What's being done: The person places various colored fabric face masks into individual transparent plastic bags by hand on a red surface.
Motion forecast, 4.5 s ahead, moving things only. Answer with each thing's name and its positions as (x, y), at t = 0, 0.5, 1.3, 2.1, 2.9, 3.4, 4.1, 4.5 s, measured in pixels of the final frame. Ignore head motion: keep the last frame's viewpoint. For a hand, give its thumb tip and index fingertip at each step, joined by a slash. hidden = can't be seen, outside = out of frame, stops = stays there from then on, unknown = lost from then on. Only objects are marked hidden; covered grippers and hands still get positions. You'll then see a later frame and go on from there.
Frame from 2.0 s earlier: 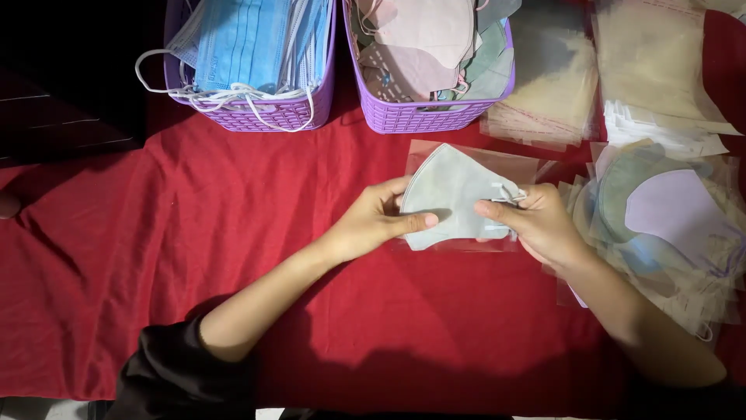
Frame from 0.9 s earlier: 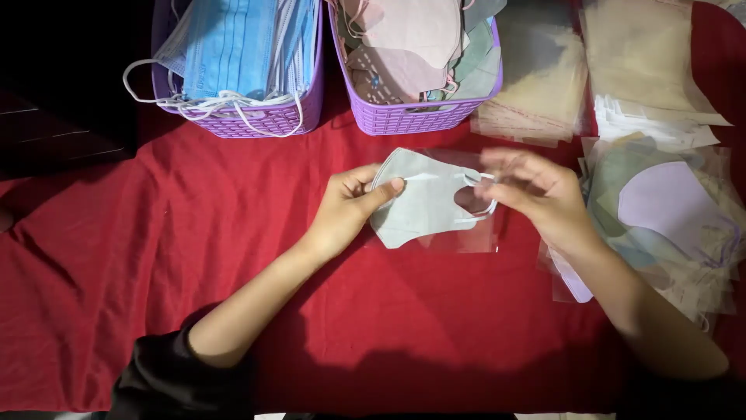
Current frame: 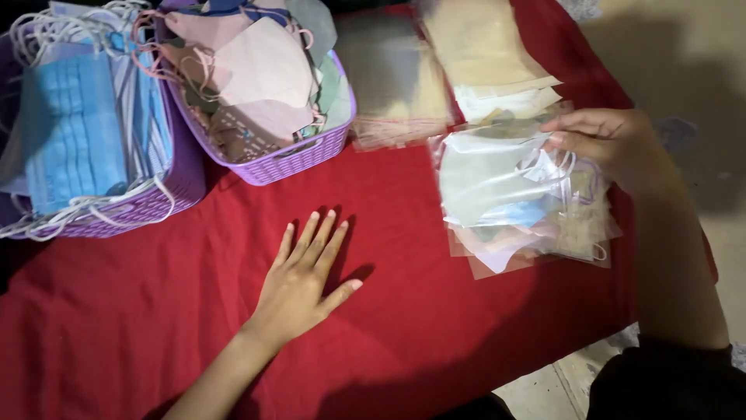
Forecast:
gray-green face mask: (490, 177) (512, 157) stops
clear plastic bag: (501, 181) (523, 159) stops
pinkish-white face mask: (263, 68) (263, 68) (263, 68) (268, 58) (296, 100) (346, 223) (338, 224) (342, 227)
left hand: (359, 281)/(343, 223) (360, 280)/(347, 222) (325, 216)/(321, 199) (322, 110)/(291, 65) (268, 138)/(279, 118) (312, 232)/(326, 212) (317, 233)/(328, 211) (322, 232)/(333, 210)
right hand: (554, 141)/(544, 128) (597, 134)/(583, 137) (331, 260)/(325, 221) (335, 260)/(322, 216) (351, 220)/(341, 181) (368, 212)/(373, 210) (425, 147)/(424, 137) (420, 146)/(415, 134)

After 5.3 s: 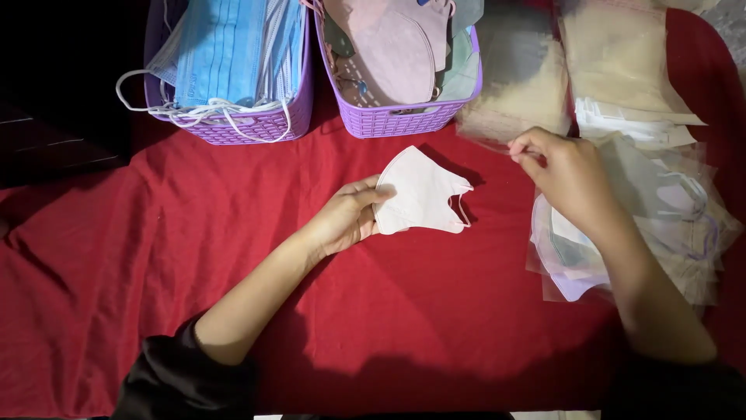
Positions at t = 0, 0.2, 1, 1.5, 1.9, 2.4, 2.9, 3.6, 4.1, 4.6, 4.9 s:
pinkish-white face mask: (417, 192) (418, 193) (393, 177) (417, 186) (423, 181) (425, 204) (427, 221) (426, 220) (423, 220) (423, 224) (431, 198)
clear plastic bag: (513, 103) (496, 127) (406, 197) (423, 196) (366, 145) (437, 172) (402, 187) (400, 186) (404, 188) (399, 191) (384, 168)
left hand: (391, 192)/(406, 181) (392, 193)/(404, 182) (382, 182)/(381, 162) (390, 191)/(398, 162) (350, 153)/(356, 130) (317, 143)/(389, 129) (374, 179)/(373, 147) (384, 187)/(385, 151) (374, 179)/(387, 144) (377, 187)/(388, 145) (358, 167)/(366, 128)
right hand: (514, 160)/(512, 151) (499, 179)/(476, 161) (473, 185)/(448, 181) (442, 203)/(443, 181) (451, 186)/(446, 168) (457, 188)/(449, 182) (446, 186)/(440, 187) (447, 185)/(439, 190) (447, 187)/(437, 191) (446, 191)/(437, 195) (467, 176)/(457, 167)

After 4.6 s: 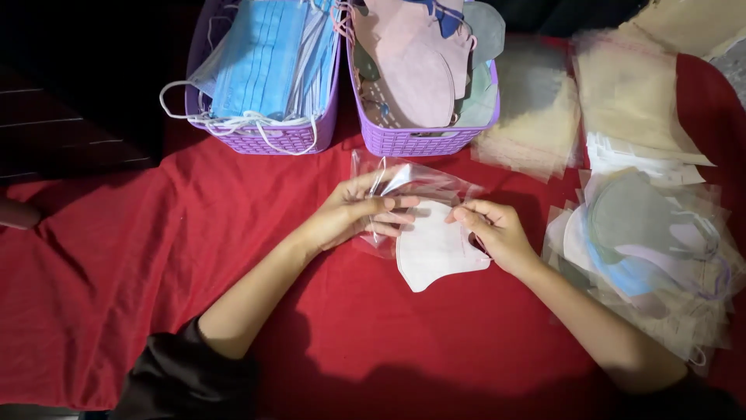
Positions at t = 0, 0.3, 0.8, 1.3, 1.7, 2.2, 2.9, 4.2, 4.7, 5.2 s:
pinkish-white face mask: (435, 244) (444, 219) (534, 155) (483, 189) (485, 182) (467, 202) (454, 223) (443, 209) (439, 212) (430, 221)
clear plastic bag: (414, 210) (401, 187) (397, 183) (399, 185) (401, 186) (406, 189) (416, 214) (423, 206) (423, 212) (432, 220)
left hand: (394, 204)/(407, 165) (377, 184)/(387, 147) (375, 183)/(386, 146) (378, 184)/(387, 149) (381, 185)/(390, 150) (385, 189)/(396, 152) (405, 216)/(420, 176) (406, 210)/(411, 175) (412, 220)/(426, 182) (412, 217)/(425, 192)
right hand: (459, 213)/(450, 216) (481, 199)/(472, 190) (560, 159)/(568, 150) (512, 184)/(515, 167) (517, 177)/(522, 162) (494, 191)/(493, 180) (483, 209)/(477, 198) (475, 213)/(475, 189) (472, 216)/(470, 202) (466, 229)/(465, 218)

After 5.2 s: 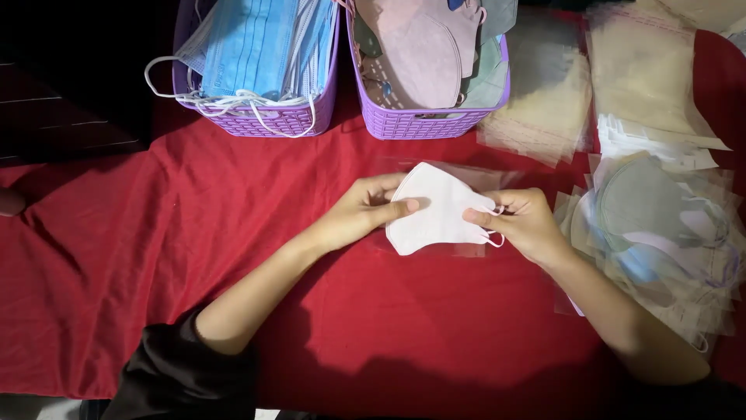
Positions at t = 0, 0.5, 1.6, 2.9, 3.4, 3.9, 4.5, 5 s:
pinkish-white face mask: (435, 209) (440, 202) (408, 203) (416, 200) (461, 205) (648, 166) (663, 207) (663, 207)
clear plastic bag: (437, 208) (450, 206) (420, 205) (433, 203) (480, 216) (664, 175) (674, 213) (674, 213)
left hand: (417, 204)/(430, 178) (419, 208)/(432, 197) (392, 185)/(395, 179) (400, 185)/(405, 179) (411, 195)/(434, 162) (433, 254)/(453, 207) (432, 253)/(453, 206) (409, 211)/(409, 168)
right hand: (471, 217)/(470, 206) (472, 210)/(470, 199) (437, 227)/(451, 168) (491, 180)/(511, 140) (507, 195)/(501, 183) (716, 159)/(707, 153) (711, 178)/(710, 175) (434, 238)/(426, 194)

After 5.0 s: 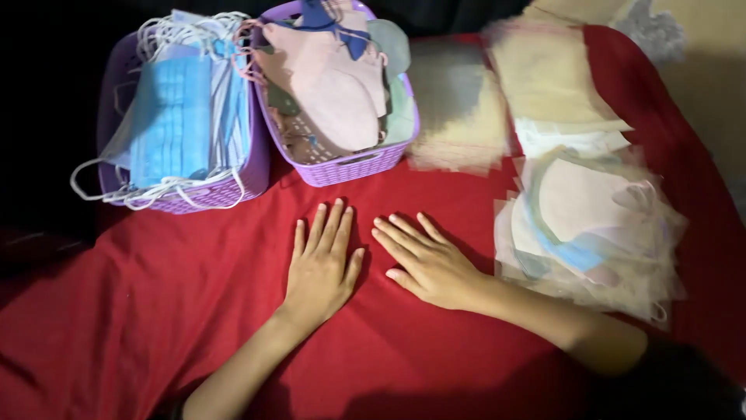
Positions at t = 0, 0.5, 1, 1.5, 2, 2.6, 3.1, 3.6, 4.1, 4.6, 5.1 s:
pink face mask: (345, 114) (345, 114) (353, 105) (381, 139) (370, 245) (360, 248) (358, 255) (356, 251) (371, 238) (388, 226) (389, 225)
clear plastic bag: hidden hidden hidden hidden hidden hidden (388, 243) (375, 254) (380, 254) (370, 245) (370, 250)
left hand: (361, 251)/(351, 210) (349, 134)/(345, 148) (373, 112)/(348, 102) (327, 153)/(346, 156) (341, 239)/(354, 229) (341, 242)/(341, 213) (304, 214)/(355, 224) (355, 254)/(355, 219) (337, 248)/(345, 215) (337, 236)/(325, 224) (352, 253)/(344, 221)
right hand: (390, 272)/(373, 232) (396, 278)/(381, 238) (397, 281)/(381, 243) (411, 245)/(392, 216) (417, 252)/(407, 219) (488, 159)/(485, 156) (437, 234)/(418, 231) (417, 230)/(420, 175) (418, 234)/(413, 227) (420, 224)/(414, 207) (418, 223)/(412, 207)

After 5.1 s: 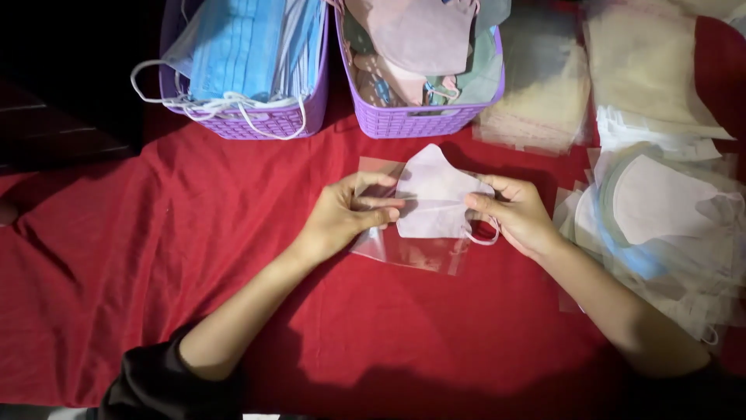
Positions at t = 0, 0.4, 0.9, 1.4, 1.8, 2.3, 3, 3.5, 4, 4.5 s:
pink face mask: (435, 196) (434, 196) (436, 202) (432, 204) (436, 199) (434, 197) (475, 192) (481, 170) (458, 177) (442, 194)
clear plastic bag: (414, 216) (409, 214) (401, 171) (418, 216) (419, 210) (416, 205) (394, 192) stops
left hand: (401, 215)/(397, 180) (399, 220)/(394, 178) (384, 190)/(382, 167) (398, 220)/(412, 200) (335, 148)/(380, 164) (387, 198)/(390, 158) (371, 183)/(378, 148) (378, 186)/(386, 152) (377, 188)/(383, 149) (370, 182)/(379, 150)
right hand: (467, 199)/(463, 181) (468, 200)/(463, 186) (469, 198)/(467, 166) (464, 207)/(460, 190) (473, 196)/(468, 185) (471, 198)/(466, 187) (498, 192)/(497, 162) (510, 174)/(523, 147) (487, 165)/(486, 145) (469, 174)/(464, 160)

